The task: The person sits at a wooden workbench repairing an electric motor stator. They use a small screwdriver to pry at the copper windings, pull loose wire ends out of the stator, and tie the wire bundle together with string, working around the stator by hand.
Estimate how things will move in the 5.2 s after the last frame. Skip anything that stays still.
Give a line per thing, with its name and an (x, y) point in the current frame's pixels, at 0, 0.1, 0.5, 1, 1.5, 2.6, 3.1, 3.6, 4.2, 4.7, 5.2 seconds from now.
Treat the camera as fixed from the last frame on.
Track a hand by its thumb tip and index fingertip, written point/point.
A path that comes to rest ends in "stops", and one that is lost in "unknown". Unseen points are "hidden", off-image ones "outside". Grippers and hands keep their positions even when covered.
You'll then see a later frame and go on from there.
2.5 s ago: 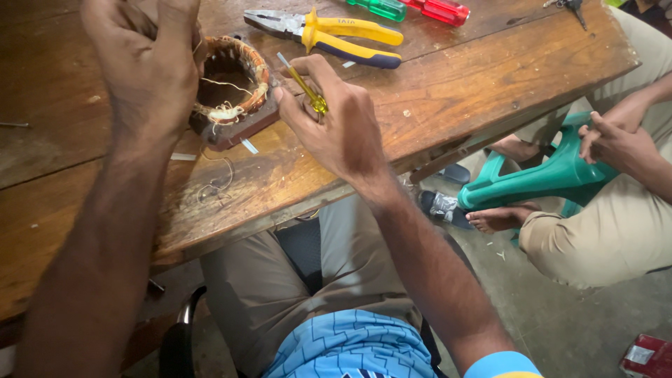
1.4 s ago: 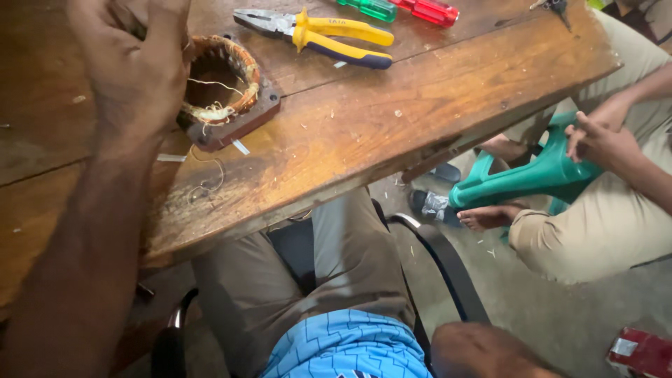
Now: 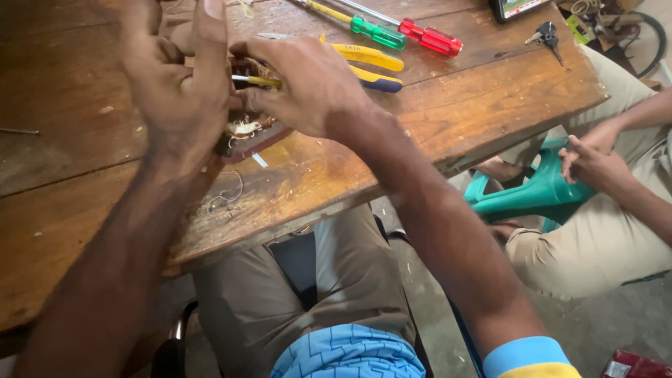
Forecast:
small yellow screwdriver: (269, 82) (262, 72) (295, 53) (324, 111) (323, 110) hidden hidden hidden (316, 105) (320, 111) (327, 100)
motor stator with copper windings: (244, 105) (244, 105) (244, 105) (249, 103) (256, 96) (258, 95) (260, 94) (262, 92) (259, 91) (261, 95) hidden
cream binding string: (244, 128) (243, 128) (253, 32) (366, 117) (352, 121) (385, 123) (346, 125) (355, 119) (302, 94) (298, 96) (296, 96)
left hand: (210, 9)/outside (206, 6)/outside (224, 21)/(205, 2) (254, 52)/(250, 36) (293, 129)/(278, 74) (320, 86)/(285, 31) unknown
right hand: (236, 101)/(237, 53) (239, 82)/(245, 55) (262, 38)/(267, 49) (339, 98)/(324, 107) (323, 104)/(302, 103) (368, 83)/(338, 97) (321, 94)/(294, 95) (334, 83)/(307, 81) (284, 98)/(296, 75) (288, 94)/(298, 73) (306, 89)/(312, 78)

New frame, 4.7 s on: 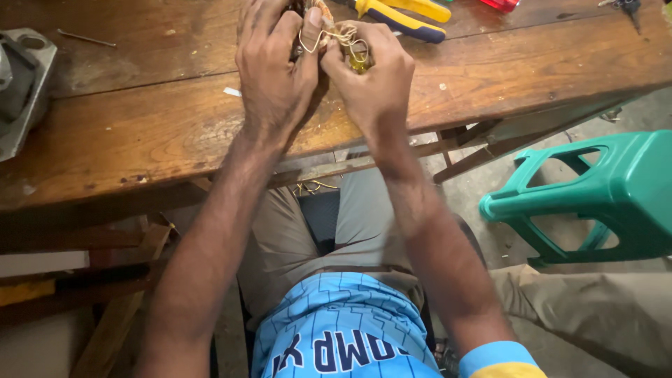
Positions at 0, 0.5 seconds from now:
small yellow screwdriver: (358, 57) (367, 45)
right hand: (329, 36)/(342, 15) (347, 31)/(355, 22)

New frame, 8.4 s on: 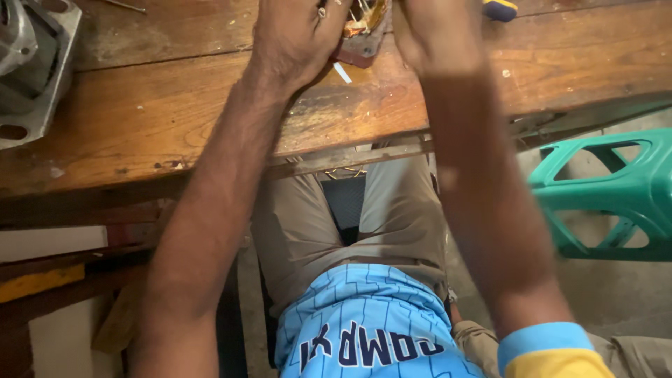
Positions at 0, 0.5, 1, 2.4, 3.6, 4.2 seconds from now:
small yellow screwdriver: hidden (394, 73) (406, 69) hidden (418, 51) (449, 24)
cream binding string: hidden hidden hidden (340, 5) (346, 29) (364, 40)

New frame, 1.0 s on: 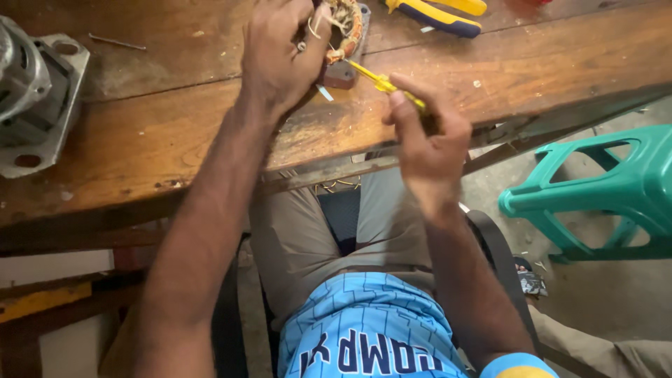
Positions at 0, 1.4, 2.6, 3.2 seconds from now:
small yellow screwdriver: (386, 85) hidden (394, 68) (422, 42)
cream binding string: hidden (321, 32) (328, 52) (345, 61)
right hand: (400, 100)/(401, 80) (341, 66)/(348, 53) (380, 54)/(395, 26) (407, 39)/(445, 18)

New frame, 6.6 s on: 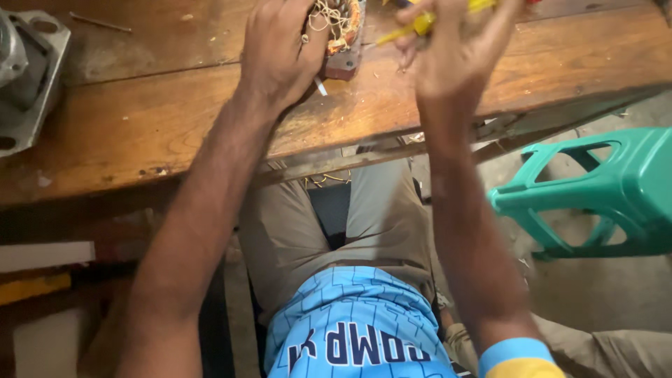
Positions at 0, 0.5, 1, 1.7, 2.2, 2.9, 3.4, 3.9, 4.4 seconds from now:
small yellow screwdriver: (425, 23) (412, 66) (407, 70) (394, 74) (397, 76) (389, 51) (373, 52) (377, 51) (400, 52)
motor stator with copper windings: hidden hidden (326, 29) (321, 24) (315, 26) (309, 25) (294, 28) (294, 26) (315, 26)
cream binding string: hidden hidden (321, 22) (338, 54) (311, 25) (306, 30) (287, 41) (283, 44) (308, 30)
right hand: outside (400, 53)/(435, 53) (389, 61)/(427, 58) (381, 59)/(407, 56) (382, 56)/(410, 62) (387, 42)/(400, 26) (364, 42)/(388, 14) (369, 38)/(391, 12) (397, 36)/(421, 29)

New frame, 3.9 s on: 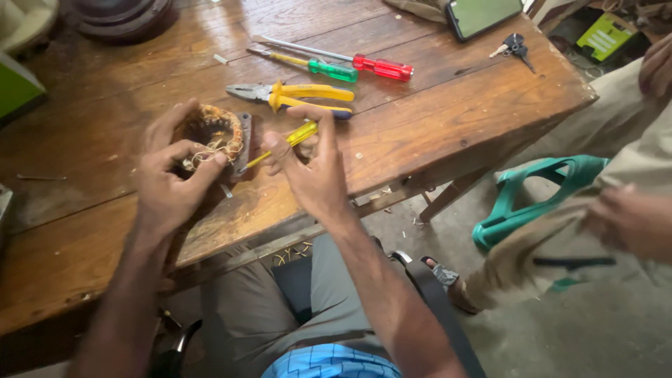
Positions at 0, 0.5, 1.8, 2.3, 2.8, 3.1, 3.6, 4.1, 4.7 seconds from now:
small yellow screwdriver: (284, 145) (304, 142) (329, 215) (349, 243) (432, 227) (401, 255) (366, 253) (386, 232) (465, 184)
cream binding string: (208, 154) (226, 140) (277, 184) (293, 195) (337, 190) (320, 199) (291, 195) (312, 186) (219, 189)
left hand: (221, 160)/(217, 152) (234, 148)/(235, 140) (235, 139)/(229, 123) (236, 142)/(229, 127) (261, 173)/(247, 144) (252, 149)/(239, 132) (236, 131)/(239, 134) (242, 140)/(239, 140) (261, 164)/(247, 148)
right hand: (271, 138)/(290, 112) (296, 131)/(316, 121) (309, 207)/(317, 180) (339, 235)/(351, 227) (434, 212)/(445, 202) (393, 249)/(414, 228) (339, 255)/(365, 243) (374, 220)/(395, 213) (465, 170)/(495, 159)

